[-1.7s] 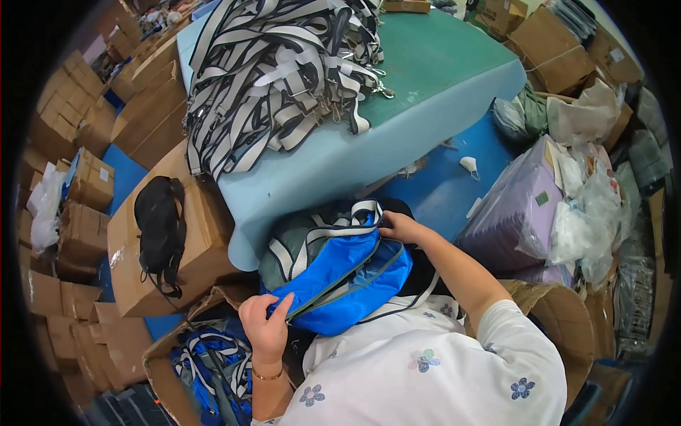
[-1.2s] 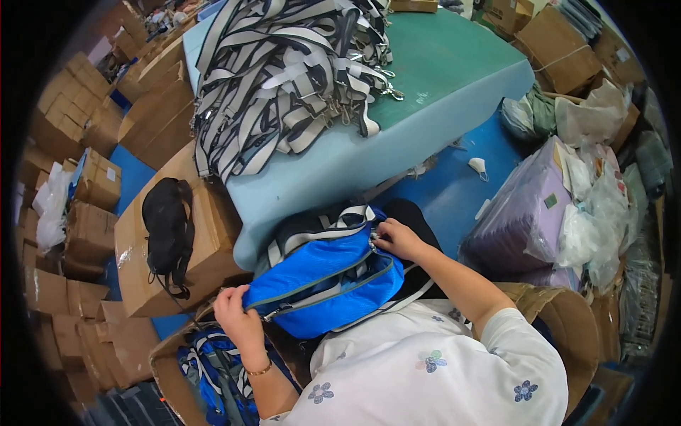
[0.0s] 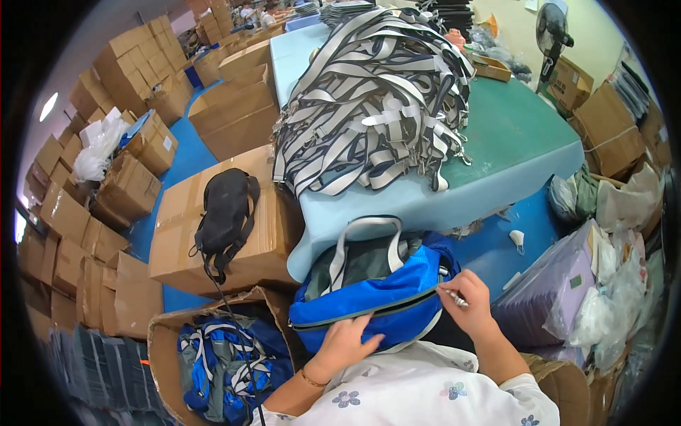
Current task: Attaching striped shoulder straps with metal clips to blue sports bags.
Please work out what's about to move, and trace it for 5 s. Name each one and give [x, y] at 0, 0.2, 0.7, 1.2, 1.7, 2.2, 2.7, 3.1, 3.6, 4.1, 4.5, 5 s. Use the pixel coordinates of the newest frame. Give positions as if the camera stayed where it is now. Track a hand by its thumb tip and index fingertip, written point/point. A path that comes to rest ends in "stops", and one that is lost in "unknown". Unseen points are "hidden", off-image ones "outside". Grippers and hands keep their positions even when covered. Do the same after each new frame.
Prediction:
blue and gray sports bag: [372, 292] [371, 299] [373, 305] [390, 309] [515, 294] [545, 406] stops
blue and gray sports bag: hidden hidden hidden hidden hidden hidden [204, 373] [197, 374] [210, 373] [234, 366] [263, 356] [257, 365]
left hand: [382, 334]/[376, 310] [410, 342]/[404, 317] [387, 326]/[392, 313] [297, 302]/[313, 295] [331, 295]/[337, 283] [350, 316]/[351, 306] [256, 377]/[242, 374] [206, 375]/[190, 371] [232, 372]/[228, 371] outside [315, 379]/[307, 378] [305, 361]/[296, 366]
right hand: [438, 293]/[442, 288] [408, 335]/[408, 328] [406, 331]/[416, 317] [442, 310]/[444, 268] [562, 319]/[577, 309] [633, 355]/[639, 340] [442, 355]/[422, 341] [460, 310]/[460, 307] [367, 364]/[357, 355] outside/[257, 417] outside outside

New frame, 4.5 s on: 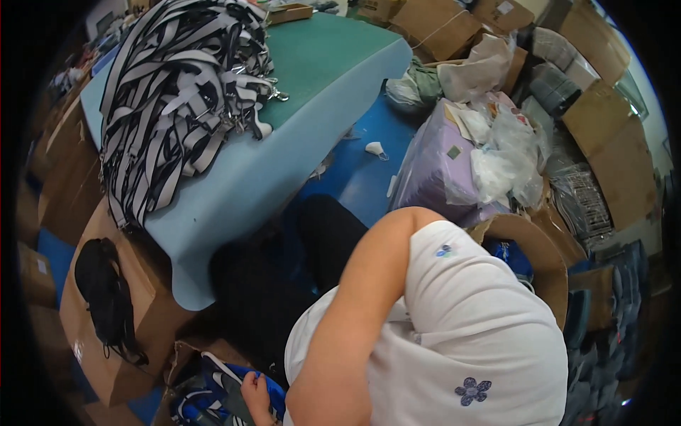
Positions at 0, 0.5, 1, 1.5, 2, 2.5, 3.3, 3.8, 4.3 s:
blue and gray sports bag: [229, 397] [234, 409] [225, 326] [302, 159] [299, 259] [270, 291] [261, 264] [271, 265] [264, 270]
striped shoulder strap with metal clips: hidden hidden hidden hidden hidden hidden hidden [238, 86] [236, 71]
left hand: [285, 382]/[279, 387] [265, 374]/[262, 384] [332, 341]/[331, 336] [249, 321]/[237, 317] [287, 296]/[225, 274] [293, 330]/[234, 304] [237, 324]/[231, 310] [306, 319]/[292, 326] [306, 317]/[298, 308]
right hand: outside outside [261, 316]/[246, 283] [375, 139]/[375, 115] [355, 267]/[317, 264] [298, 270]/[248, 250] [324, 182]/[318, 189] [300, 173]/[299, 156] [226, 72]/[242, 67]

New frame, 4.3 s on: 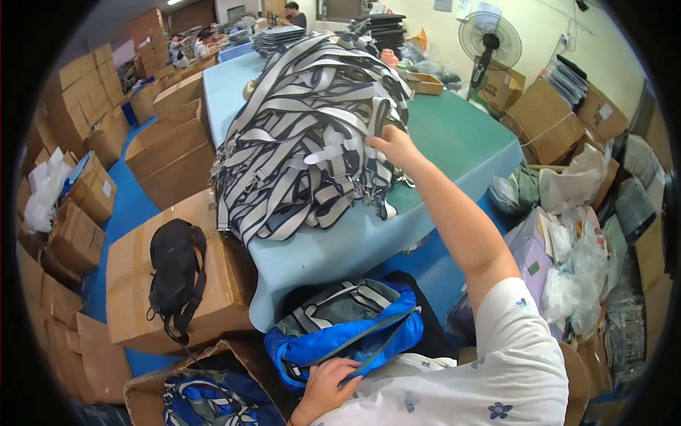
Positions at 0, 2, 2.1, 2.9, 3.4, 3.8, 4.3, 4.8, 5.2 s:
blue and gray sports bag: [344, 331] [311, 349] [316, 347] [339, 328] [334, 325] [335, 320] [326, 328] stops
striped shoulder strap with metal clips: [375, 144] [325, 388] [328, 387] [325, 362] [313, 367] [306, 373] [360, 373] [372, 345] [363, 348]
left hand: [361, 380]/[357, 370] [271, 398]/[267, 353] [279, 395]/[269, 359] [279, 380]/[275, 367] [317, 347]/[313, 333] [330, 364]/[327, 344] [379, 371]/[381, 366] [368, 373]/[367, 361] [299, 365]/[292, 349]
right hand: [365, 141]/[379, 140] [398, 372]/[373, 366] [397, 369]/[372, 363] [399, 322]/[396, 314] [333, 348]/[321, 341] [338, 310]/[332, 294] [373, 351]/[365, 337] [368, 338]/[353, 321] [365, 358]/[349, 347]

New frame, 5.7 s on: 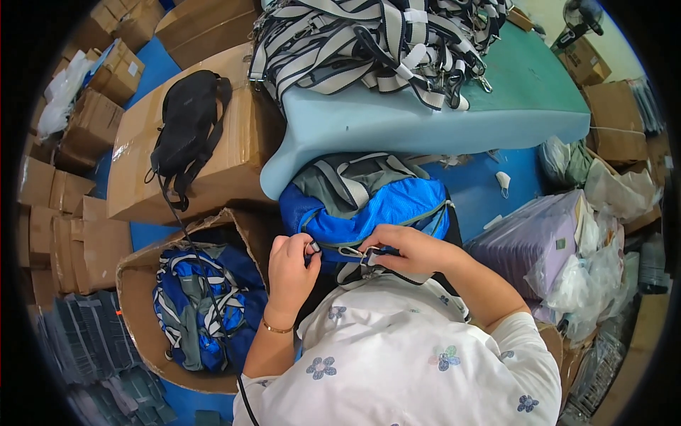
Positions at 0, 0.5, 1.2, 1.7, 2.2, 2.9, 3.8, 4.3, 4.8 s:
blue and gray sports bag: [364, 210] [366, 209] [363, 208] [361, 209] [362, 209] [361, 209] [381, 205] [369, 209] [365, 211]
striped shoulder strap with metal clips: [372, 257] [358, 260] [345, 258] [339, 260] [336, 263] [335, 256] [350, 256] hidden hidden
left hand: [315, 255]/[311, 242] [336, 270]/[326, 253] [330, 265]/[314, 252] [324, 267]/[319, 256] [321, 264]/[314, 253] [327, 265]/[306, 258] [338, 261]/[340, 249] [312, 234]/[304, 224] [381, 267]/[387, 246]
right hand: [378, 262]/[365, 250] [361, 258]/[355, 250] [345, 264]/[349, 256] [338, 269]/[339, 258] [333, 271]/[333, 262] [339, 264]/[345, 258] [363, 238]/[361, 232] [430, 202]/[436, 197] [422, 227]/[432, 228]

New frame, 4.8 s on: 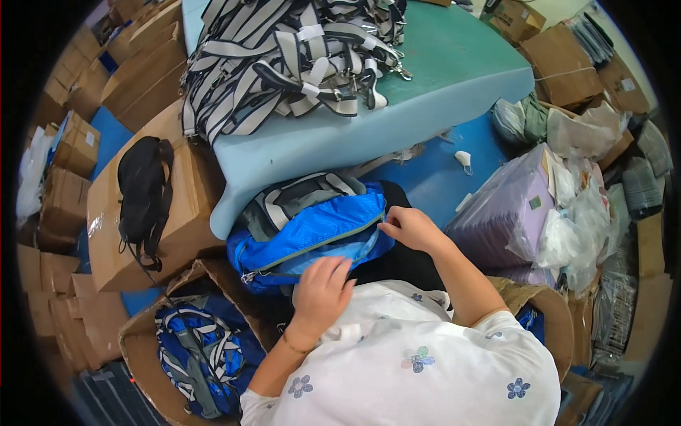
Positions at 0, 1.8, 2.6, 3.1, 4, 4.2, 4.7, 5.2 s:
blue and gray sports bag: [311, 232] hidden hidden hidden [530, 323] stops
blue and gray sports bag: hidden [245, 365] [265, 268] [383, 210] [387, 253] [379, 248] [363, 249] [355, 246]
left hand: [345, 280]/[342, 260] [260, 343]/[250, 334] [306, 318]/[292, 317] [299, 243]/[277, 208] [404, 285]/[414, 270] [363, 272]/[370, 267] [345, 298]/[355, 287] [334, 308]/[339, 301]
right hand: [379, 231]/[390, 229] [587, 283]/[593, 261] [347, 251]/[332, 230] [435, 206]/[422, 194] [397, 323]/[386, 310] [416, 303]/[417, 285] [379, 296]/[378, 280] [414, 236]/[406, 245]

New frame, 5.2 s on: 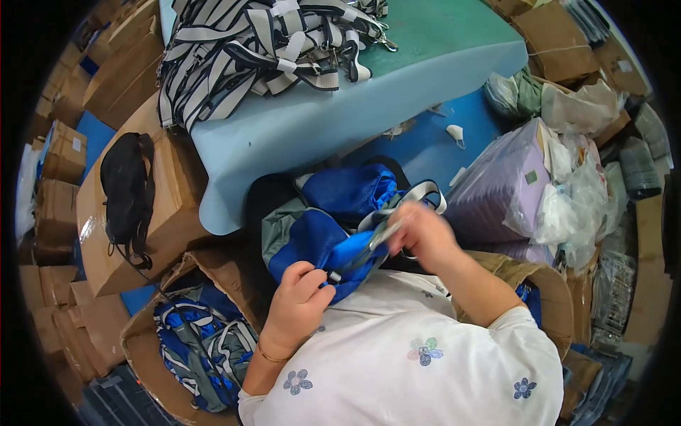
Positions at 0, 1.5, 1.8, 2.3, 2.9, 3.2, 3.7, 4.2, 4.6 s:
blue and gray sports bag: [343, 229] [344, 238] [339, 237] [325, 243] [343, 231] [332, 228] [323, 230] [318, 230] [327, 231]
striped shoulder strap with metal clips: [285, 66] [285, 66] [280, 65] [228, 1] [323, 248] [324, 293] [307, 286] [340, 249] [332, 242]
left hand: [325, 296]/[330, 289] [304, 273]/[282, 285] [339, 293]/[325, 290] [302, 240]/[299, 228] [309, 237]/[315, 223] [377, 283]/[393, 282] [342, 276]/[346, 274] [342, 279]/[334, 252] [303, 275]/[298, 263]
right hand: [405, 216]/[398, 225] [409, 171]/[415, 171] [297, 81]/[305, 54] outside [401, 243]/[398, 239] [354, 232]/[344, 224] [394, 252]/[383, 241] [344, 245]/[329, 219] [344, 269]/[334, 258]

